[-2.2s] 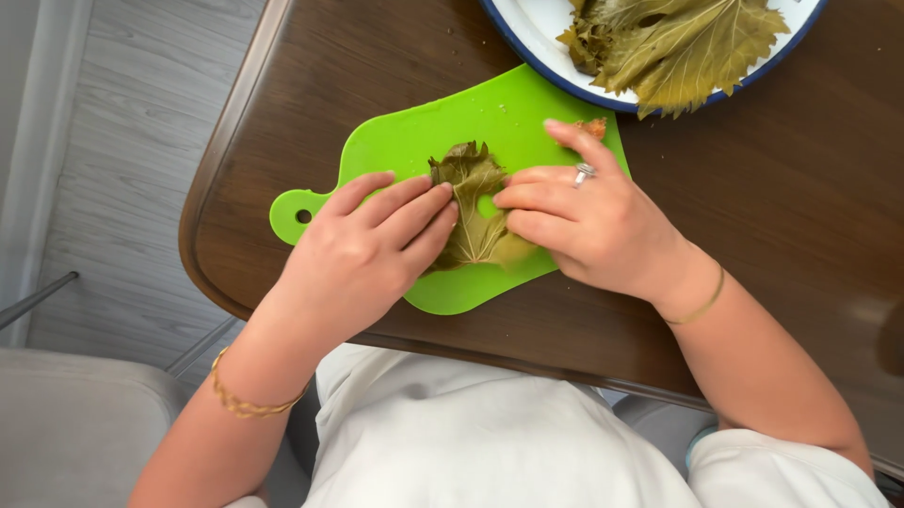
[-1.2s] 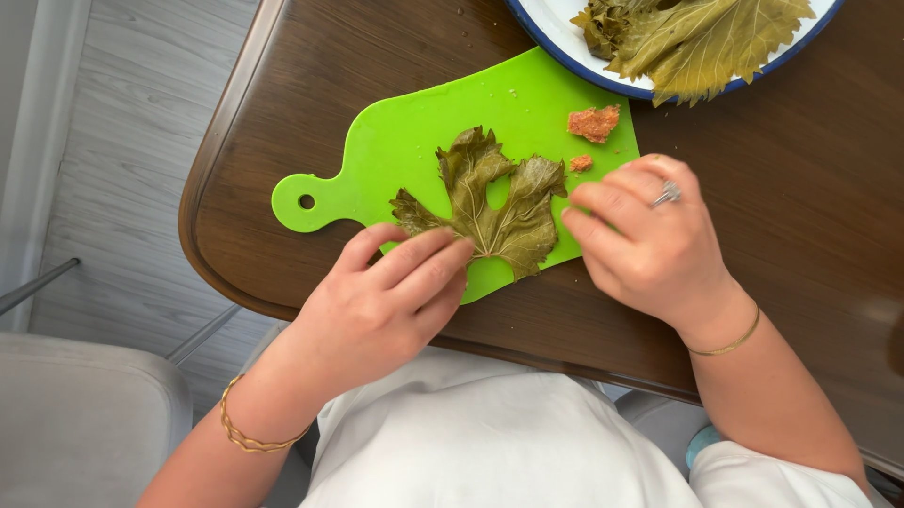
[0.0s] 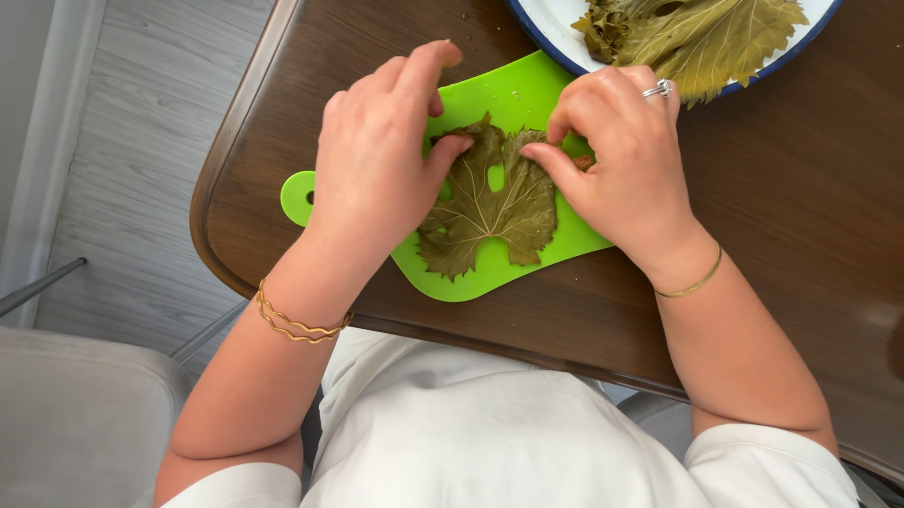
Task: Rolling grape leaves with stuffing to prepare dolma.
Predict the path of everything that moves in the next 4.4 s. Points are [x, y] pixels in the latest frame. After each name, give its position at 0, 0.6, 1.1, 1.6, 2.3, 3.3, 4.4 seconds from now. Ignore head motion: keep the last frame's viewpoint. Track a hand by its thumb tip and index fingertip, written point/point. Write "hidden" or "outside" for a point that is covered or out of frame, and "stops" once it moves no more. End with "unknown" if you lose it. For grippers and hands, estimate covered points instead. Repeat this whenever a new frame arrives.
dark green lobed grape leaf: [489, 206] [479, 200] [465, 200] [471, 182] [474, 182] [452, 211] [505, 207]
left hand: [458, 143]/[453, 58] [451, 134]/[435, 50] [421, 120]/[424, 72] [444, 213]/[422, 193] [417, 195]/[416, 155] [403, 204]/[397, 166] [535, 151]/[540, 131]
right hand: [528, 154]/[562, 141] [540, 155]/[517, 150] [510, 185]/[475, 165] [503, 215]/[478, 200] [448, 269]/[451, 243] [438, 175]/[425, 156] [568, 157]/[576, 97]

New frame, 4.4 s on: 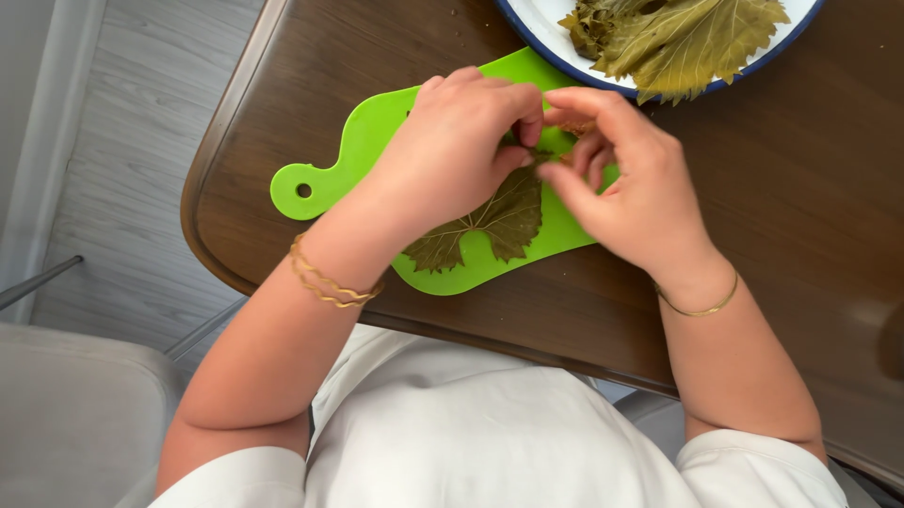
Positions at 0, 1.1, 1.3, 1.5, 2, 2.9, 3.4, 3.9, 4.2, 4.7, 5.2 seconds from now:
dark green lobed grape leaf: [492, 212] [512, 200] [487, 203] stops
broad olive-green grape leaf: [695, 40] [695, 40] [681, 38] [675, 41] [650, 10] [493, 64] stops
left hand: [519, 157]/[522, 137] [527, 130]/[523, 83] [532, 109]/[533, 66] [536, 112]/[538, 74] [557, 100]/[531, 20] [494, 83]/[519, 83] [501, 87]/[518, 94] [503, 86]/[517, 83] stops
right hand: [551, 163]/[556, 104] [635, 108]/[641, 83] [745, 46]/[763, 36] [744, 26]/[756, 17] outside [572, 105]/[605, 85] [549, 133]/[561, 110] [551, 134]/[551, 111] [542, 128]/[559, 112] stops

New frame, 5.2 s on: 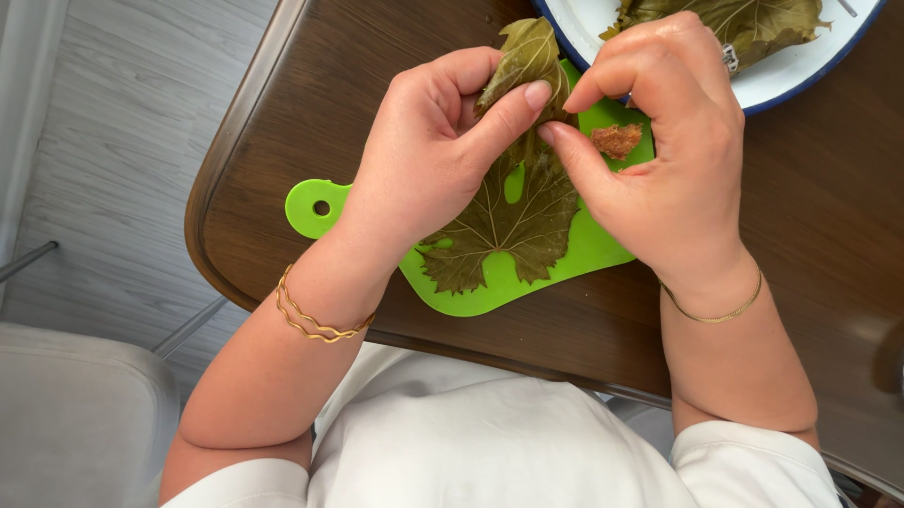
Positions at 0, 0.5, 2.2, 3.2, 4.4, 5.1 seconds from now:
broad olive-green grape leaf: [527, 66] [531, 69] [554, 87] [568, 104] [566, 162] [555, 163]
left hand: [539, 95]/[551, 91] [545, 97]/[551, 93] [556, 97]/[559, 87] [543, 126]/[550, 60] [512, 109]/[504, 130] [516, 116]/[520, 97]
right hand: [567, 136]/[595, 118] [558, 135]/[582, 122] outside [640, 77]/[629, 83] [602, 147]/[578, 118] [600, 116]/[585, 128]

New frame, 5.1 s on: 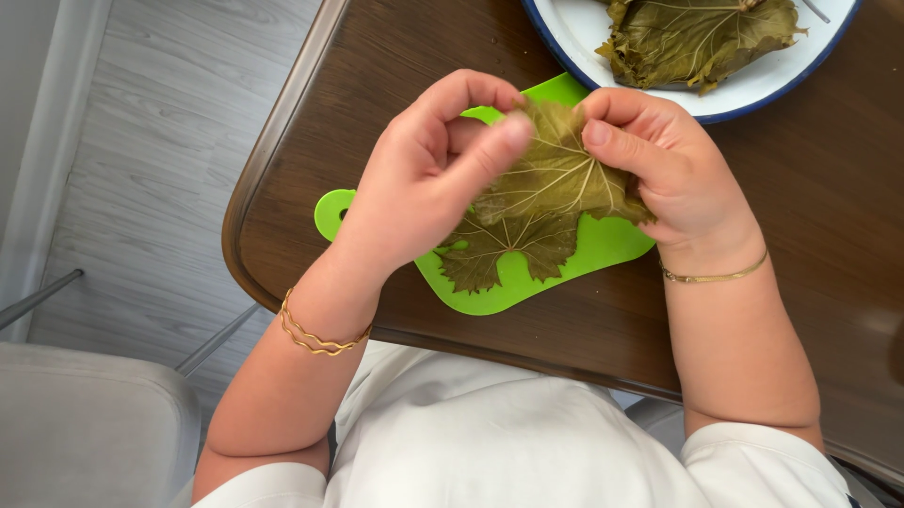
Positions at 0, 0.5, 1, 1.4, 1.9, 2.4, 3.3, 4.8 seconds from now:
broad olive-green grape leaf: [554, 172] [568, 140] [577, 127] [573, 124] [586, 108] [658, 46] [712, 44] [712, 44]
left hand: [515, 132]/[518, 115] [514, 125]/[512, 79] [555, 197]/[547, 104] [531, 188]/[541, 123] [499, 158]/[500, 92] [456, 119]/[485, 62] [475, 145]/[502, 101] [477, 238]/[463, 205]
right hand: [594, 128]/[580, 139] [613, 114]/[608, 111] [654, 78]/[631, 82] [622, 118]/[622, 80] [652, 128]/[671, 64] [720, 32]/outside [604, 139]/[599, 117] [623, 105]/[591, 192]

